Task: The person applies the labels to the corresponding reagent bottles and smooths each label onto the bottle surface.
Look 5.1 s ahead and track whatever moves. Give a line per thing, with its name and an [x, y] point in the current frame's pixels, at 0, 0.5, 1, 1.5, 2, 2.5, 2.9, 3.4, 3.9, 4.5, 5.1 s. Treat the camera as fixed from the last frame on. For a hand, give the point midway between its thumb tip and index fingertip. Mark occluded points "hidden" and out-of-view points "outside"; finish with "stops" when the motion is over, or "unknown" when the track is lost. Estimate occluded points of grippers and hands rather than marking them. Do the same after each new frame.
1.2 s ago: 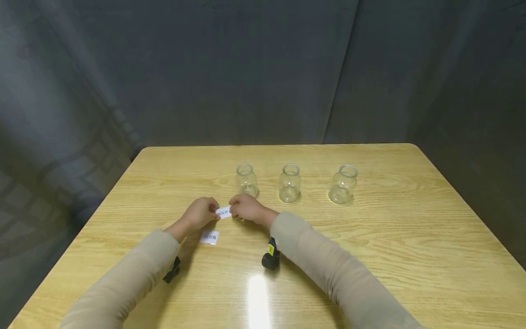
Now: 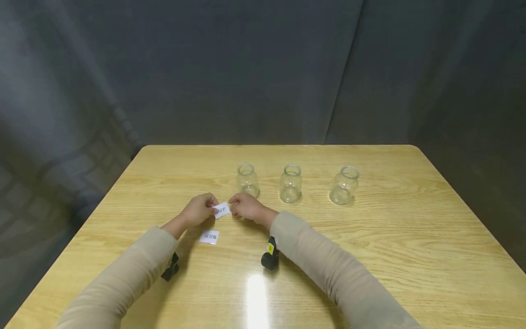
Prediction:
white printed label: [221, 210] [224, 210] [228, 204] [236, 200] [241, 203] [246, 202] [250, 203] [254, 208] [256, 211] stops
left hand: [218, 211] [219, 210] [223, 206] [232, 205] [237, 201] [241, 201] [245, 206] [246, 207] [248, 210] stops
right hand: [231, 208] [233, 209] [236, 208] [243, 200] [246, 200] [250, 203] [254, 201] [254, 204] [256, 207] stops

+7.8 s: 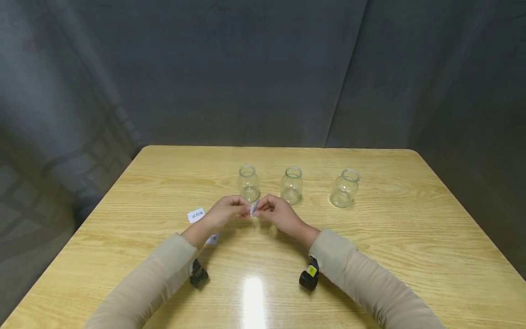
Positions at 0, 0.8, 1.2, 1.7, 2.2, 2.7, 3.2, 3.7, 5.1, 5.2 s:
white printed label: [254, 209] [257, 212] [257, 213] [254, 215] [257, 216] [260, 216] [262, 217] [261, 215] [253, 208] [252, 207]
glossy white label backing paper: hidden hidden [254, 216] [251, 216] [252, 215] [250, 216] [250, 222] [249, 234] [250, 242] [250, 242]
left hand: [252, 210] [256, 212] [254, 212] [250, 214] [249, 216] [246, 216] [248, 221] [250, 225] [248, 210] [247, 209]

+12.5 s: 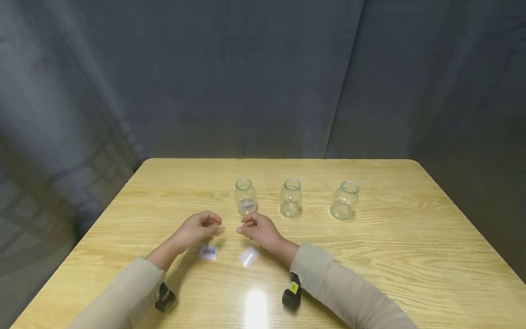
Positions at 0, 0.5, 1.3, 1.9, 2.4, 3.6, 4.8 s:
white printed label: [208, 252] [208, 252] [207, 253] [207, 253] [207, 254] [207, 254] [221, 235]
left hand: [222, 228] [212, 240] [204, 251] [203, 256] [204, 256] [207, 256] [219, 233]
right hand: [241, 227] [227, 243] [216, 252] [216, 255] [215, 254] [215, 257] [225, 235]

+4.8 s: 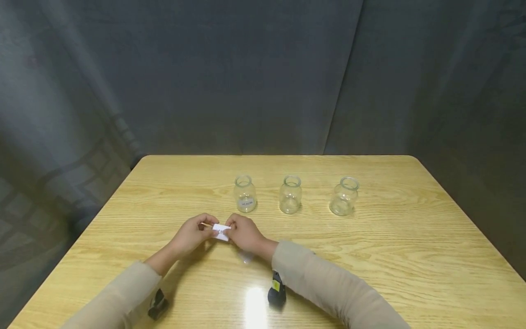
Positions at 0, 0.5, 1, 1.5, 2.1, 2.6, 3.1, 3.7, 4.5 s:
white printed label: [221, 232] [227, 230] [236, 229] [246, 228] [257, 227] [266, 223] [272, 224] stops
left hand: [219, 231] [223, 227] [232, 228] [239, 225] [250, 225] [259, 223] [265, 222] [263, 221] [273, 226]
right hand: [225, 232] [233, 229] [239, 228] [249, 225] [260, 224] [269, 221] [274, 221] [278, 221] [274, 228]

